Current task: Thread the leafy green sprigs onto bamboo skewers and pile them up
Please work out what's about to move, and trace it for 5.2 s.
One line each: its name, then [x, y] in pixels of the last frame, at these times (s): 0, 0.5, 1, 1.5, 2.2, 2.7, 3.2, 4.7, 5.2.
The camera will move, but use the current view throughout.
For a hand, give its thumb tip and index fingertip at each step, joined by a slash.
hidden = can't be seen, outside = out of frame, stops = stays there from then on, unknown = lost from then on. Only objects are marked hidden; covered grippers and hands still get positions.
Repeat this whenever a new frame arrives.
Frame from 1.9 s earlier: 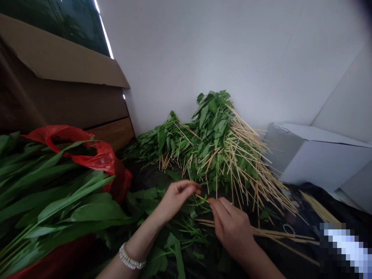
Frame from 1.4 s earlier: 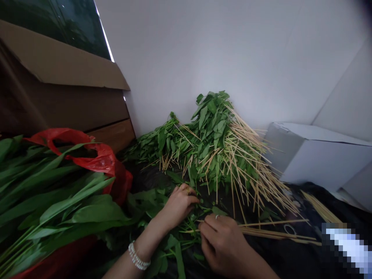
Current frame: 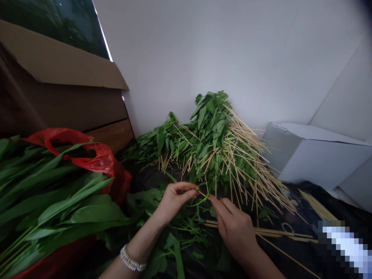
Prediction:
bamboo skewer with green sprigs: [209, 198] [209, 200] [208, 204] [195, 225] [207, 202] [208, 198] [208, 200] [207, 206] [190, 231]
leafy green sprig: [197, 193] [198, 195] [201, 201] hidden hidden hidden hidden hidden hidden
leafy green sprig: hidden hidden hidden [193, 200] [187, 188] [195, 191] [196, 191] [202, 205] hidden
left hand: [199, 192]/[199, 189] [200, 196]/[199, 191] [201, 202]/[200, 199] [190, 195]/[200, 195] [187, 181]/[188, 180] [196, 191]/[195, 187] [198, 192]/[196, 188] [205, 205]/[203, 202] [187, 187]/[192, 186]
right hand: [219, 208]/[209, 196] [217, 209]/[208, 199] [216, 211]/[207, 202] [201, 230]/[194, 230] [214, 210]/[206, 199] [219, 210]/[209, 197] [218, 210]/[209, 198] [216, 214]/[206, 203] [200, 237]/[191, 229]

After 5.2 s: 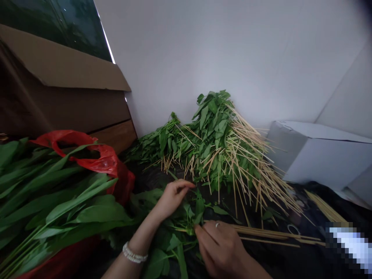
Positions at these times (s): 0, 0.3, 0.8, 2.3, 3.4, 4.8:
bamboo skewer with green sprigs: [193, 231] [191, 232] [210, 198] [211, 198] [211, 199] [209, 203]
leafy green sprig: hidden [193, 195] [183, 180] [197, 191] [196, 188] [199, 195]
left hand: [189, 187]/[195, 186] [193, 198]/[199, 190] [181, 177]/[183, 175] [198, 192]/[199, 188] [198, 189]/[201, 185] [201, 195]/[199, 194]
right hand: [204, 238]/[194, 230] [201, 241]/[191, 232] [222, 209]/[211, 196] [220, 207]/[213, 197] [220, 208]/[212, 197] [218, 212]/[210, 200]

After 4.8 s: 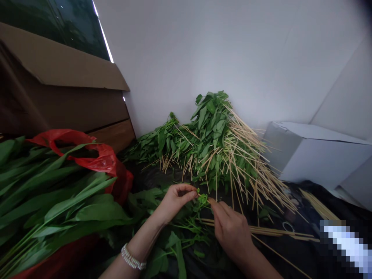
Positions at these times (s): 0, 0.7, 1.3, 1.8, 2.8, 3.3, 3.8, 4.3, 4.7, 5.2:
bamboo skewer with green sprigs: [207, 201] [217, 187] [215, 188] [206, 196] [205, 199] [205, 203] [207, 202] [220, 187] [216, 189] [210, 196]
leafy green sprig: hidden [196, 230] [198, 208] [195, 190] [198, 194] [188, 193] [195, 193] hidden hidden hidden
leafy green sprig: hidden hidden hidden hidden hidden hidden hidden hidden [194, 233] [186, 203]
left hand: [199, 194]/[197, 193] [200, 243]/[201, 231] [201, 202]/[201, 196] [193, 187]/[193, 183] [200, 196]/[200, 191] [205, 203]/[200, 201] [196, 192]/[195, 191] [202, 212]/[196, 210] [199, 239]/[199, 230] [188, 184]/[189, 181]
right hand: [216, 210]/[208, 199] [227, 198]/[221, 187] [225, 199]/[218, 189] [218, 207]/[209, 196] [216, 209]/[206, 200] [212, 211]/[204, 205] [215, 209]/[207, 203] [229, 197]/[223, 188] [227, 198]/[221, 190] [219, 204]/[212, 196]

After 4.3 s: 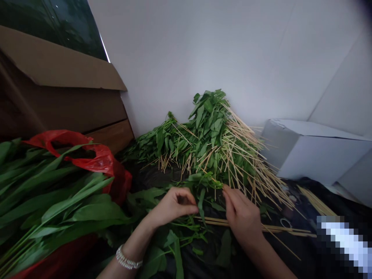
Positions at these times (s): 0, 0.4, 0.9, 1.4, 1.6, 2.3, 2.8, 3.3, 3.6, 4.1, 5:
bamboo skewer with green sprigs: [217, 185] [214, 187] [208, 194] [206, 196] [206, 196] [206, 196] [206, 197] [205, 199] [205, 198] [211, 187] [205, 195]
leafy green sprig: hidden [193, 231] [184, 202] [183, 202] [183, 202] [183, 202] [184, 202] [187, 204] [188, 204] hidden hidden
leafy green sprig: hidden hidden hidden hidden hidden hidden hidden hidden hidden [198, 233] [179, 204]
left hand: [200, 210]/[194, 208] [197, 237]/[197, 228] [186, 182]/[187, 180] [186, 183]/[187, 181] [185, 182]/[186, 181] [185, 182]/[186, 181] [188, 184]/[188, 181] [191, 187]/[190, 187] [191, 188]/[190, 187] [206, 244]/[199, 232] [184, 183]/[183, 180]
right hand: [227, 195]/[221, 186] [224, 196]/[218, 188] [217, 202]/[210, 194] [215, 204]/[207, 196] [215, 205]/[207, 197] [216, 205]/[207, 197] [215, 205]/[207, 197] [213, 206]/[206, 199] [213, 205]/[206, 198] [222, 197]/[216, 189] [216, 204]/[208, 195]

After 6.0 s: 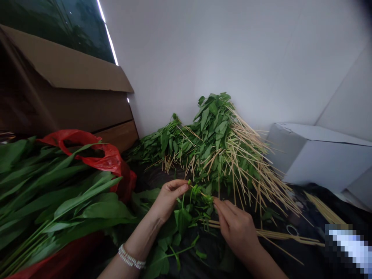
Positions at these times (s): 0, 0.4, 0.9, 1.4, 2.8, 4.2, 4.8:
bamboo skewer with green sprigs: [209, 198] [209, 198] [209, 198] [209, 198] [204, 167] [172, 138] [165, 111]
leafy green sprig: [184, 206] [184, 206] [184, 206] [183, 206] [182, 179] hidden hidden
left hand: [190, 186]/[189, 183] [190, 187]/[189, 183] [191, 187]/[189, 184] [190, 186]/[189, 184] [191, 196]/[185, 172] [189, 195]/[191, 186] [188, 199]/[192, 192]
right hand: [220, 209]/[212, 199] [220, 210]/[211, 200] [220, 209]/[211, 200] [220, 209]/[211, 199] [236, 196]/[230, 189] [208, 157]/[203, 152] [174, 122]/[177, 117]

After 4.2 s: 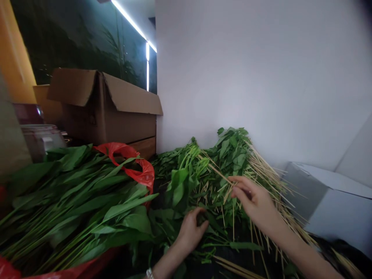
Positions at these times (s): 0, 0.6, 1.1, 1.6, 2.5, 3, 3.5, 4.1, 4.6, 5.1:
bamboo skewer with green sprigs: [203, 164] [191, 135] [193, 146] [201, 148] stops
bamboo skewer: hidden hidden hidden hidden [273, 275] [278, 277] [289, 273] outside outside outside
leafy green sprig: hidden hidden hidden [213, 228] [212, 234] [213, 219] [215, 219] [217, 234] [217, 239] [217, 239]
left hand: [206, 222]/[208, 213] [204, 226]/[209, 219] [205, 227]/[211, 222] [208, 222]/[212, 223] [206, 241]/[208, 241] [208, 207]/[203, 205] [211, 209]/[209, 199] [222, 226]/[221, 215] [225, 232]/[221, 218] [225, 233]/[222, 217]
right hand: [236, 188]/[229, 181] [198, 146]/[200, 142] [199, 160]/[201, 155] [216, 171]/[209, 170] [238, 258]/[235, 263] [245, 255]/[236, 246] [252, 249]/[242, 236] [251, 254]/[237, 237] stops

